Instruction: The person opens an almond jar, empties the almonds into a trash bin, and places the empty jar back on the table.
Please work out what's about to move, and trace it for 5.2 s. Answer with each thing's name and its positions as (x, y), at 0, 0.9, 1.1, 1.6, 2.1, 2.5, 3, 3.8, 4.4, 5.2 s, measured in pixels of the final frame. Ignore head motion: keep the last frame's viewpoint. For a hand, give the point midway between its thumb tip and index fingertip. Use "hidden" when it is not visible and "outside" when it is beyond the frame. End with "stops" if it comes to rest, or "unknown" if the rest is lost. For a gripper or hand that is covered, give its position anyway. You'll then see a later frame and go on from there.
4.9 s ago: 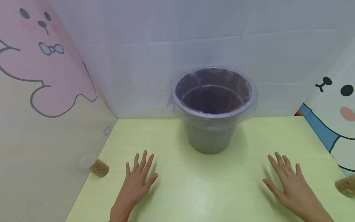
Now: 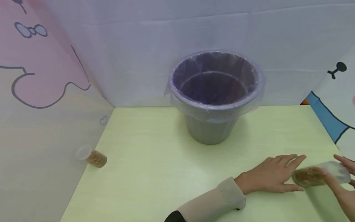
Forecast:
clear plastic almond jar: hidden (297, 170) (292, 171) (273, 170) (256, 169) (245, 166) (234, 163) (220, 159) stops
translucent round jar lid: hidden (312, 167) (307, 167) (290, 168) (272, 167) (261, 163) (249, 159) (236, 157) (233, 159) (233, 159)

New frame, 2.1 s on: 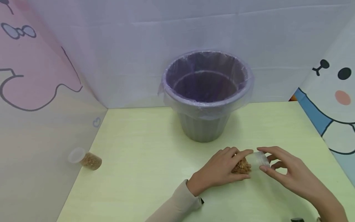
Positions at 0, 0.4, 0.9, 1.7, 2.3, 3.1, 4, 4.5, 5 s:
clear plastic almond jar: (248, 163) (238, 161) (227, 159) (214, 156) (211, 157) stops
translucent round jar lid: (263, 161) (253, 157) (241, 154) (228, 152) (226, 155) stops
left hand: (251, 165) (241, 162) (229, 160) (216, 159) (214, 161) (214, 159) (212, 158) stops
right hand: (257, 159) (247, 156) (236, 154) (222, 152) (221, 156) (221, 155) (220, 153) (219, 154) (220, 151)

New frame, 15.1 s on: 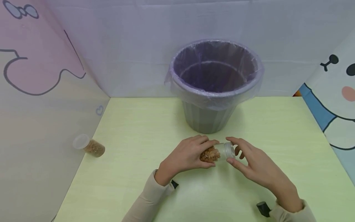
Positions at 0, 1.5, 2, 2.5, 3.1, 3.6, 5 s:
clear plastic almond jar: (216, 153) (218, 152) (215, 149) (208, 146) (203, 134) (198, 126) (185, 85)
translucent round jar lid: (230, 151) (236, 151) (240, 151) (233, 157) (228, 165) stops
left hand: (216, 155) (219, 154) (215, 151) (208, 148) (203, 137) (197, 129) (184, 90)
right hand: (226, 149) (233, 153) (235, 152) (228, 157) (224, 165) (225, 167) (238, 140)

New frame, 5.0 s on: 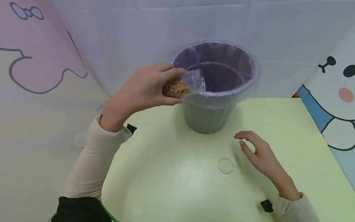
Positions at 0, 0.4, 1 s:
clear plastic almond jar: (184, 84) (189, 79) (195, 70)
left hand: (182, 89) (188, 84) (195, 74)
right hand: (236, 139) (250, 117) (270, 72)

